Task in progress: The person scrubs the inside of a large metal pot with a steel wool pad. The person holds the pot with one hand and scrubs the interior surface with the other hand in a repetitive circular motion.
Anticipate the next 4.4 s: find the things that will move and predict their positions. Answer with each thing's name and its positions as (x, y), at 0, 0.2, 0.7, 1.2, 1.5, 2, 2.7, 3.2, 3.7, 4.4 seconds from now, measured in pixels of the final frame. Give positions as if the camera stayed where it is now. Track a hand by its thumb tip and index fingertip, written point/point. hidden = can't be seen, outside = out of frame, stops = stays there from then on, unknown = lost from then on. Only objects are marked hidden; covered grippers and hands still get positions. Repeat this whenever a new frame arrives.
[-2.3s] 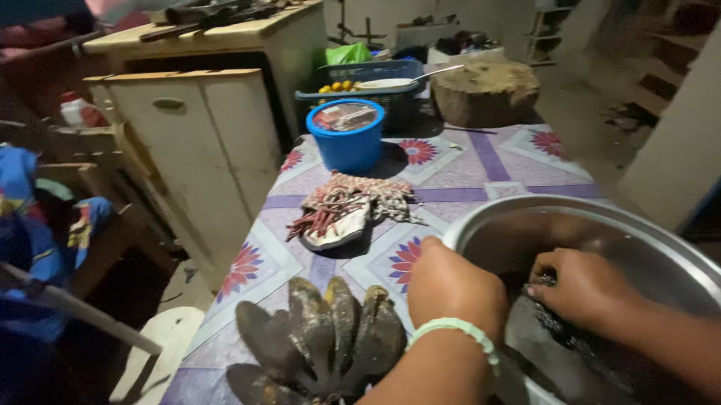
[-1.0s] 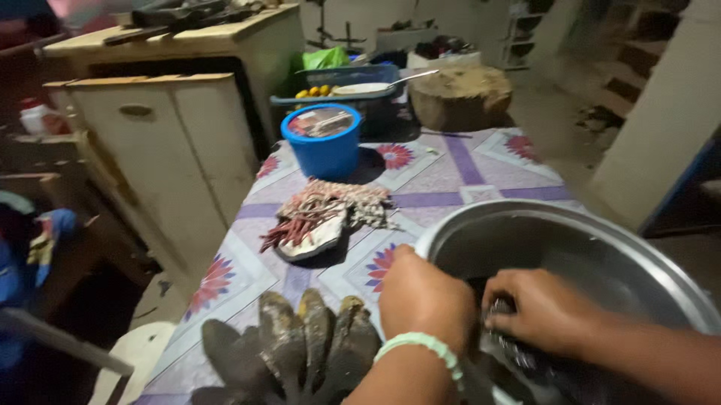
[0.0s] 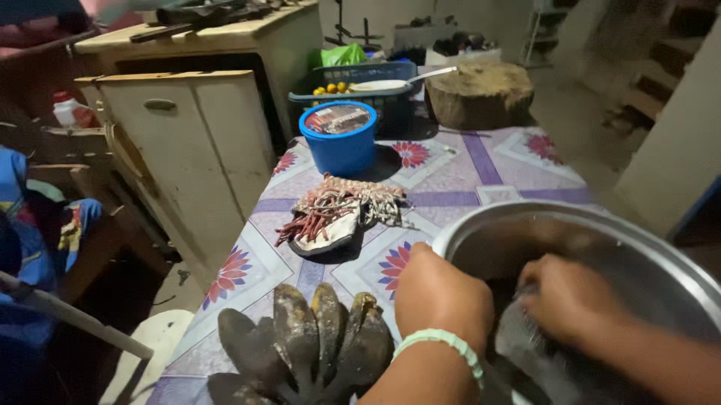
large metal pot: (580, 309) (590, 314) (588, 309) (594, 305) (577, 301) (568, 296) (584, 308) (591, 310) (579, 304) (608, 310)
steel wool pad: (532, 309) (511, 332) (518, 326) (507, 319) (516, 330) (503, 323) (486, 311) (489, 316) (492, 321) hidden
left hand: (459, 289)/(430, 267) (463, 290)/(432, 268) (458, 290)/(429, 267) (466, 288)/(439, 268) (473, 286)/(434, 261) (465, 279)/(439, 260) (458, 288)/(432, 263) (460, 282)/(435, 257) (455, 281)/(436, 261) (503, 290)/(455, 228)
right hand: (520, 305)/(521, 287) (500, 336)/(495, 312) (497, 313)/(503, 295) (486, 309)/(494, 289) (499, 285)/(513, 254) (477, 303)/(470, 310) (467, 291)/(471, 286) (468, 327)/(450, 313) (481, 286)/(484, 274) (517, 276)/(530, 270)

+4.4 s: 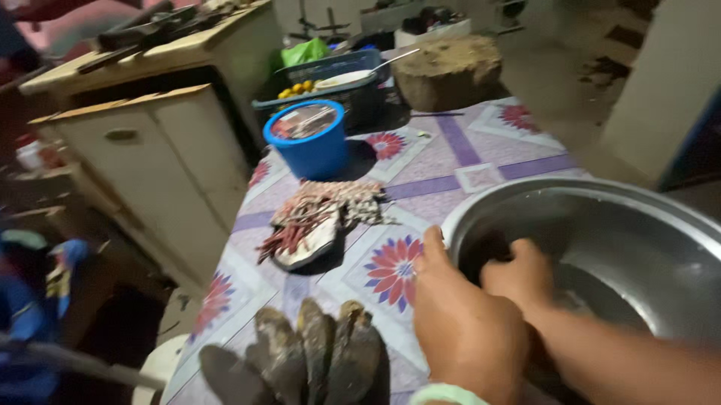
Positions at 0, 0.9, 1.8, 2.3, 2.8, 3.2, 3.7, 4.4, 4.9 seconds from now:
large metal pot: (591, 292) (623, 307) (635, 320) (630, 323) (628, 312) (627, 315) (642, 328) (622, 339) (613, 323)
left hand: (483, 286)/(424, 228) (479, 289)/(455, 213) (491, 310)/(456, 251) (485, 305)/(446, 252) (489, 300)/(445, 245) (500, 303)/(449, 242) (502, 297)/(447, 233) (449, 292)/(425, 247) (452, 260)/(439, 254)
right hand: (500, 259)/(512, 251) (472, 328)/(470, 325) (503, 291)/(496, 284) (499, 321)/(487, 307) (482, 323)/(478, 293) (520, 288)/(537, 266) (505, 304)/(510, 294) (471, 350)/(438, 326) (470, 342)/(468, 338)

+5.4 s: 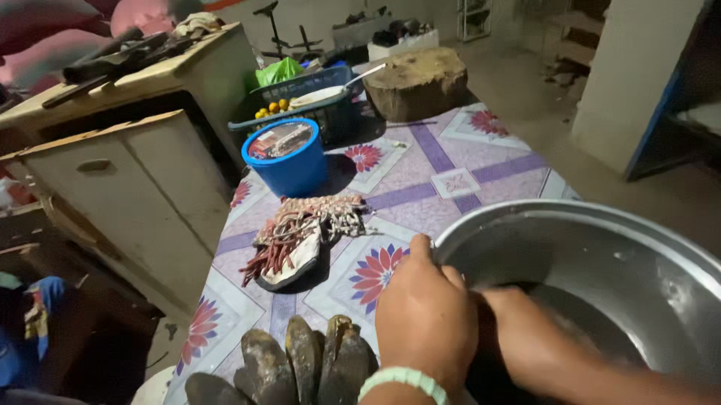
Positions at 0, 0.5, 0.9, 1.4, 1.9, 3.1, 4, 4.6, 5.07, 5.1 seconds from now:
large metal pot: (580, 306) (578, 305) (573, 301) (593, 309) (589, 296) (588, 305) (593, 304) (588, 293) (585, 292) (582, 293)
steel wool pad: hidden (510, 314) (501, 317) (489, 322) hidden (499, 357) (467, 286) (451, 275) (469, 250) (462, 255)
left hand: (449, 270)/(429, 249) (453, 285)/(407, 247) (438, 318)/(376, 258) (455, 332)/(407, 277) (463, 334)/(407, 284) (440, 327)/(391, 302) (463, 339)/(394, 287) (460, 328)/(392, 276) (469, 339)/(383, 281) (468, 337)/(382, 281)
right hand: (479, 318)/(470, 313) (494, 279)/(498, 272) (436, 320)/(428, 300) (461, 278)/(470, 270) (460, 356)/(456, 351) (450, 313)/(442, 298) (446, 236)/(454, 229) (445, 227)/(441, 229) (462, 211)/(457, 224) (460, 215)/(455, 228)

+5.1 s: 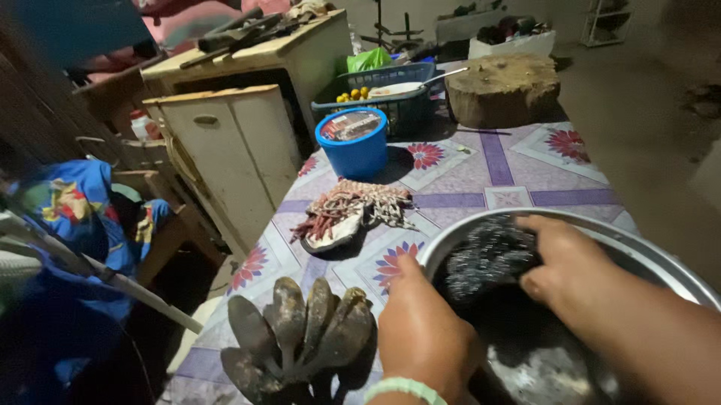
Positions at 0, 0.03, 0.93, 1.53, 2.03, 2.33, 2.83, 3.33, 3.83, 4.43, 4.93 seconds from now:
large metal pot: (569, 315) (566, 315) (573, 322) (562, 317) (574, 308) (557, 319) (563, 310) (562, 318) (554, 306) (542, 308) (532, 305)
steel wool pad: (487, 256) (479, 259) (434, 252) (447, 261) (490, 219) (461, 254) (463, 246) (442, 266) (443, 266) (422, 257) (436, 250)
left hand: (451, 321)/(395, 256) (451, 320)/(394, 255) (439, 297)/(400, 266) (426, 272)/(398, 259) (455, 295)/(422, 295) (431, 268)/(416, 277) (435, 284)/(413, 295) (431, 274)/(415, 279) (435, 286)/(415, 284) (420, 263)/(402, 272) (411, 274)/(391, 281)
right hand: (491, 219)/(482, 230) (487, 223)/(479, 233) (435, 249)/(433, 222) (448, 249)/(436, 218) (489, 223)/(481, 199) (468, 240)/(455, 216) (458, 240)/(441, 213) (448, 264)/(436, 239) (444, 259)/(431, 237) (442, 262)/(423, 242) (441, 247)/(427, 224)

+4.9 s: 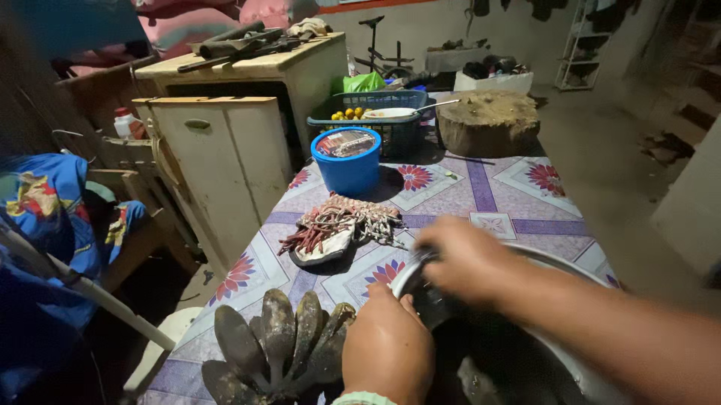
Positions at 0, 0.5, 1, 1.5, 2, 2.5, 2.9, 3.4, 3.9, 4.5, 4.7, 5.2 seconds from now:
large metal pot: (524, 335) (527, 323) (515, 331) (522, 328) (524, 327) (503, 328) (504, 325) (508, 330) (521, 332) (502, 329) (520, 330) (526, 336)
steel wool pad: (430, 276) (485, 245) (492, 263) (424, 291) (464, 277) (500, 269) (485, 262) (416, 296) (415, 299) (425, 297) (429, 297) (440, 306)
left hand: (407, 298)/(386, 304) (422, 316)/(394, 315) (407, 301)/(389, 300) (415, 320)/(388, 312) (433, 316)/(394, 305) (402, 325)/(378, 312) (404, 334)/(371, 308) (400, 319)/(380, 304) (406, 343)/(377, 311) (415, 354)/(371, 314) (416, 362)/(368, 320) (423, 359)/(375, 324)
right hand: (436, 273)/(423, 249) (482, 248)/(481, 222) (481, 269)/(485, 243) (426, 287)/(412, 264) (451, 278)/(443, 262) (493, 267)/(504, 236) (474, 265)/(481, 237) (427, 290)/(417, 254) (424, 295)/(416, 265) (470, 273)/(463, 259) (442, 289)/(422, 261) (440, 278)/(440, 253)

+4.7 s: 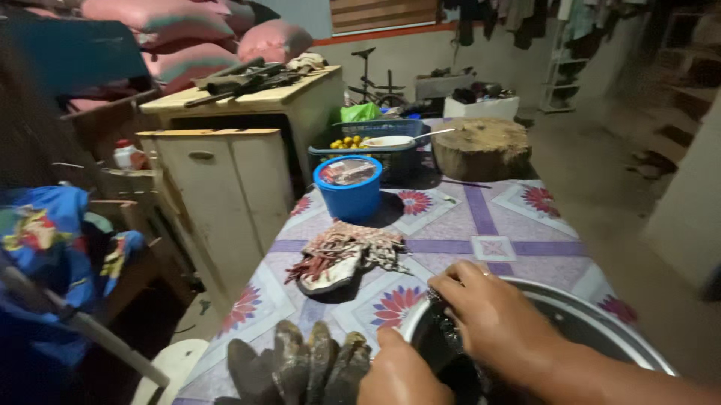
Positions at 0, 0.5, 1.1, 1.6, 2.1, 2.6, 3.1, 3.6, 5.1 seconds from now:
large metal pot: (535, 351) (541, 357) (561, 355) (561, 363) (559, 361) (567, 369) (547, 362) (566, 371) (546, 363)
steel wool pad: (444, 321) (454, 329) (434, 321) (476, 277) (506, 303) (529, 301) (483, 306) (485, 295) (510, 334)
left hand: (433, 388)/(383, 346) (440, 385)/(389, 350) (448, 341)/(421, 334) (454, 363)/(418, 343) (458, 388)/(416, 339) (443, 355)/(415, 323) (444, 357)/(389, 295) (445, 353)/(414, 328) (445, 361)/(403, 326)
right hand: (457, 312)/(435, 285) (453, 301)/(450, 276) (449, 330)/(434, 308) (466, 289)/(474, 260) (493, 282)/(497, 260) (517, 274)/(518, 257) (476, 276)/(468, 261) (477, 275)/(471, 266) (500, 292)/(507, 253)

